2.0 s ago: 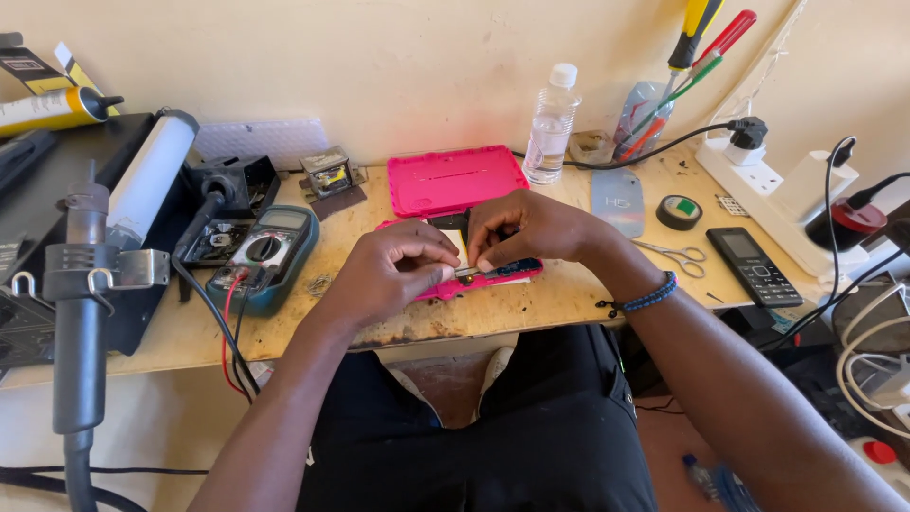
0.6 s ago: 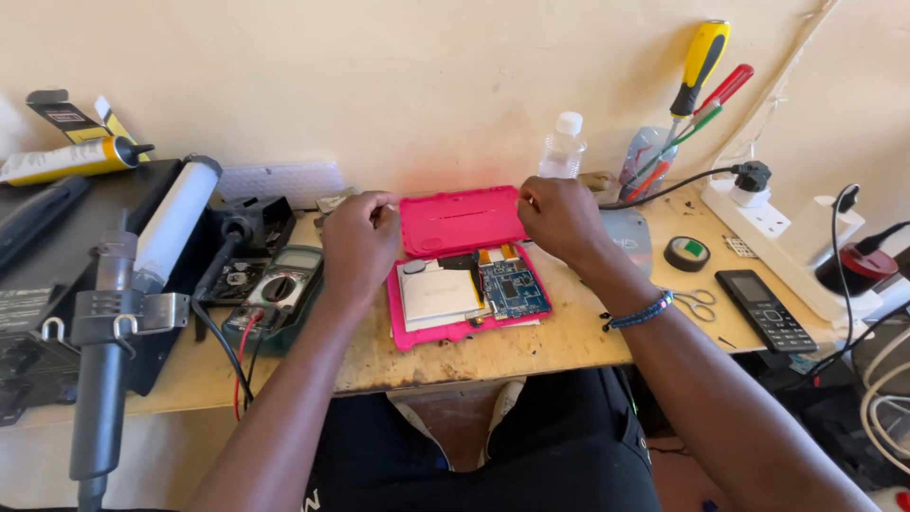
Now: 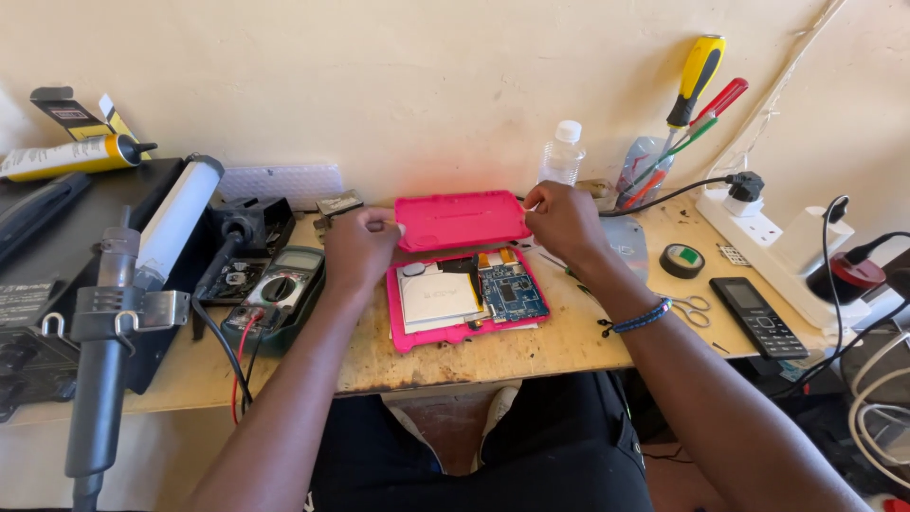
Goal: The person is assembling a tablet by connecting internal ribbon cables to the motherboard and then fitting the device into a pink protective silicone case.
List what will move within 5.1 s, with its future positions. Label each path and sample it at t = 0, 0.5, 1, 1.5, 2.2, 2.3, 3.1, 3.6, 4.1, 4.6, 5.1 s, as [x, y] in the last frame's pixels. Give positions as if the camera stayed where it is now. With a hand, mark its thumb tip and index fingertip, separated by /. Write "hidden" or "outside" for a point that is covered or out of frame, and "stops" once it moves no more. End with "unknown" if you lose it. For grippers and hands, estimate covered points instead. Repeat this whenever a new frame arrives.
pink tablet back cover: [461, 220] [451, 195] [453, 198] [458, 208] [459, 215] [460, 228] [473, 295] [471, 292] [469, 288] [469, 276] [468, 266]
pink-framed tablet body: [465, 294] [465, 294] [465, 294] [465, 294] [465, 294] [465, 294] [465, 294] [478, 323] [477, 316] [478, 299] [477, 281]
left hand: [400, 233]/[396, 221] [387, 220]/[385, 199] [388, 225]/[388, 203] [391, 230]/[390, 208] [395, 241]/[385, 226] [394, 248]/[388, 234] [387, 326]/[418, 295] [429, 360]/[403, 253] [431, 347]/[405, 261] [415, 322]/[397, 256] [413, 301]/[398, 252]
right hand: [525, 216]/[527, 214] [523, 215]/[514, 202] [527, 219]/[515, 216] [523, 229]/[514, 218] [521, 230]/[509, 217] [525, 235]/[512, 222] [568, 306]/[512, 255] [538, 347]/[500, 244] [547, 327]/[504, 246] [544, 310]/[506, 245] [534, 289]/[506, 238]

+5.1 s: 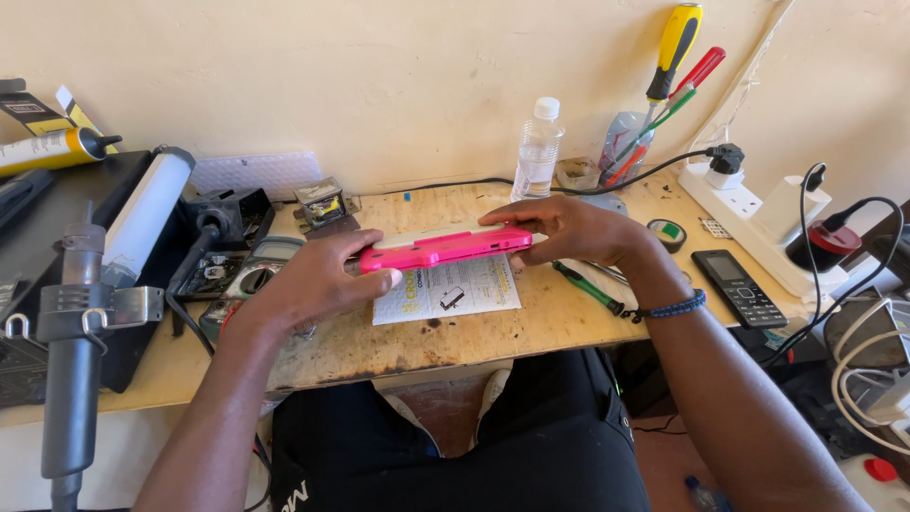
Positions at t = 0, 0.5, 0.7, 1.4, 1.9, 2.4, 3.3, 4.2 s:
pink tablet back cover: [445, 246] [442, 223] [444, 220] [432, 207] [431, 188] [428, 195] [397, 212] [426, 192]
pink-framed tablet body: [446, 257] [445, 235] [445, 236] [431, 232] [420, 219] [405, 228] [385, 244] [412, 228]
left hand: [391, 283]/[377, 235] [388, 247]/[384, 229] [387, 245]/[385, 225] [380, 230]/[362, 218] [394, 194]/[385, 176] [398, 200]/[386, 184] [401, 214]/[390, 201] [376, 183]/[381, 166]
right hand: [515, 268]/[485, 217] [503, 236]/[484, 205] [504, 228]/[485, 203] [500, 227]/[487, 214] [476, 187]/[469, 174] [462, 197]/[466, 177] [419, 202]/[412, 199] [476, 198]/[481, 178]

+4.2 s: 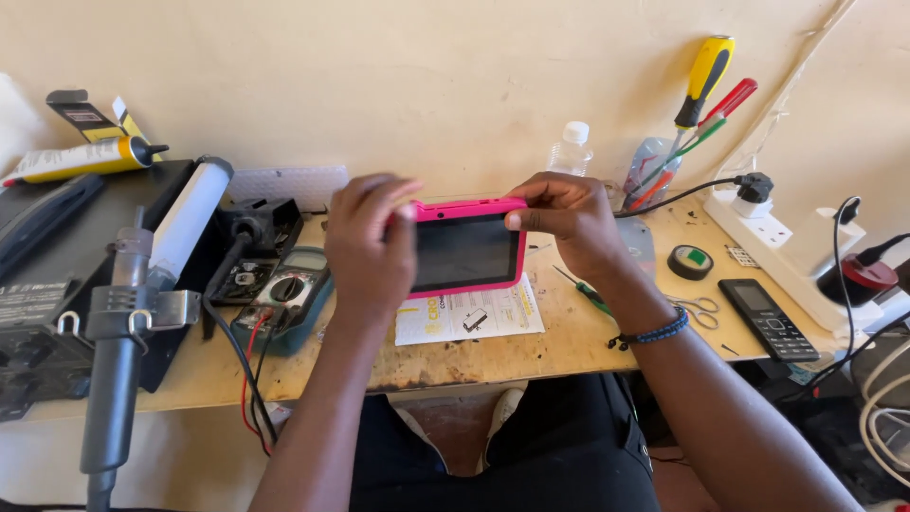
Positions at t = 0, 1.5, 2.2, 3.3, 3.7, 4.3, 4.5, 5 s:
pink tablet back cover: [458, 210] [469, 203] [489, 187] [491, 202] stops
pink-framed tablet body: [458, 250] [465, 244] [484, 229] [492, 236] stops
left hand: [411, 200]/[417, 185] [458, 210]/[446, 203] [453, 220]/[444, 193] [506, 216]/[487, 195] [497, 217]/[480, 193] [473, 211]/[460, 190] [473, 209]/[460, 191] [468, 202]/[458, 187]
right hand: [505, 218]/[511, 199] [500, 224]/[497, 206] [524, 195]/[521, 172] [511, 209]/[509, 193] [515, 206]/[514, 191] [520, 204]/[517, 190] [521, 204]/[517, 190] [516, 206]/[515, 183]

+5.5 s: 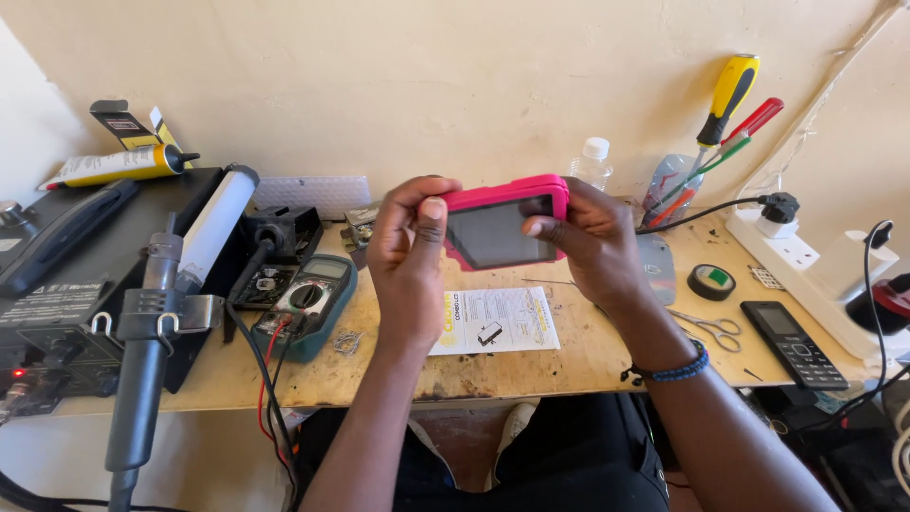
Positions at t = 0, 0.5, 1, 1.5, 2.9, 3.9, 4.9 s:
pink tablet back cover: [498, 193] [521, 218] [506, 220] [483, 200] [471, 192] [477, 208] [486, 216]
pink-framed tablet body: [498, 229] [515, 242] [517, 248] [481, 233] [471, 225] [481, 241] [488, 246]
left hand: [429, 198]/[432, 183] [519, 229]/[508, 196] [513, 231]/[499, 203] [422, 207]/[415, 193] [414, 192]/[404, 193] [443, 204]/[440, 196] [479, 216]/[471, 204]
right hand: [525, 225]/[526, 193] [512, 235]/[506, 199] [518, 224]/[508, 207] [521, 208]/[521, 190] [561, 262]/[553, 261] [499, 209]/[506, 193] [495, 218]/[503, 202]

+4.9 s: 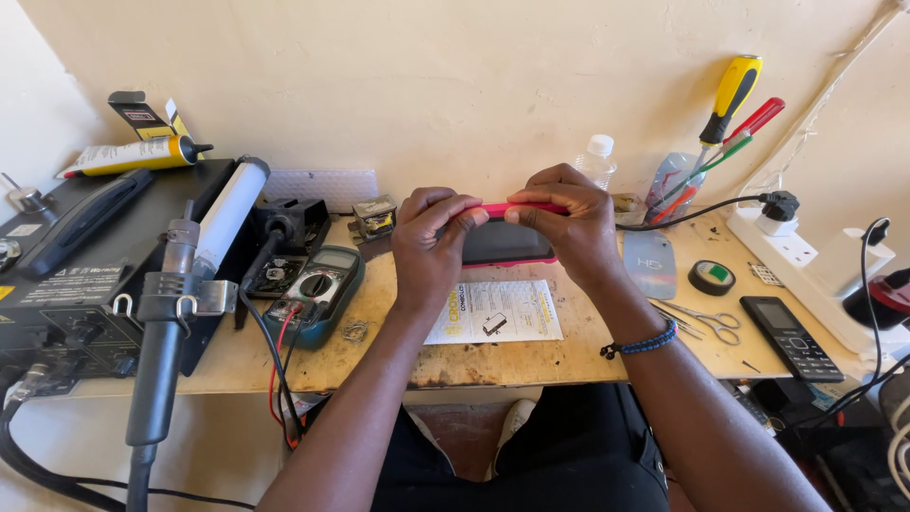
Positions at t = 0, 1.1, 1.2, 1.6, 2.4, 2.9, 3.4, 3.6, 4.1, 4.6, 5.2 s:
pink tablet back cover: [495, 210] [486, 183] [483, 176] [505, 180] [500, 198] [505, 191] [500, 192] [499, 192] [480, 171] [481, 181] [474, 181]
pink-framed tablet body: [496, 239] [485, 215] [484, 209] [502, 206] [500, 213] [499, 209] [498, 209] [497, 210] [482, 203] [481, 208] [474, 208]
left hand: [488, 210]/[481, 198] [452, 191]/[447, 184] [444, 187]/[440, 179] [509, 191]/[506, 162] [502, 203]/[499, 189] [479, 191]/[483, 180] [489, 198]/[486, 182] [491, 198]/[487, 183] [442, 182]/[440, 165] [439, 181]/[432, 169] [402, 182]/[402, 176]
right hand: [504, 212]/[511, 197] [526, 193]/[529, 176] [528, 189]/[529, 173] [512, 191]/[518, 169] [504, 203]/[504, 186] [513, 198]/[511, 177] [516, 194]/[508, 178] [516, 193]/[509, 175] [518, 189]/[511, 180] [503, 196]/[517, 171] [522, 191]/[536, 175]

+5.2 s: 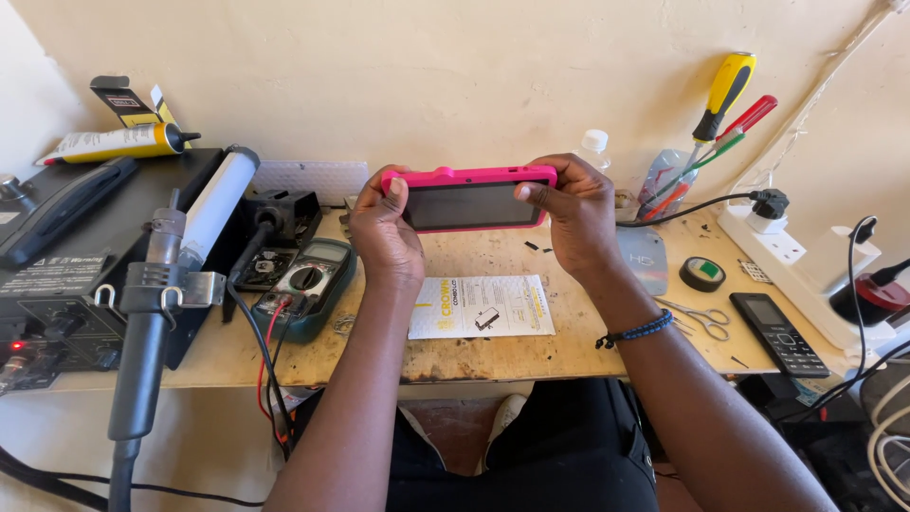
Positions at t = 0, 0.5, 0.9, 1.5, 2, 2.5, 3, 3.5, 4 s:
pink tablet back cover: [468, 176] [458, 162] [466, 187] [477, 208] stops
pink-framed tablet body: [468, 203] [458, 170] [466, 197] [476, 215] stops
left hand: [395, 176]/[394, 170] [364, 175]/[374, 165] [377, 170]/[381, 163] [401, 174]/[399, 165] [390, 168]/[405, 166] [389, 170]/[404, 165] [391, 170]/[407, 167] [389, 173]/[410, 175] [396, 186]/[408, 184]
right hand: [516, 187]/[531, 171] [517, 181]/[522, 147] [518, 196]/[534, 141] [550, 196]/[542, 161] [551, 200]/[534, 170] [552, 200]/[530, 170] [551, 198]/[528, 172] [544, 205]/[524, 170] [525, 227]/[525, 162]

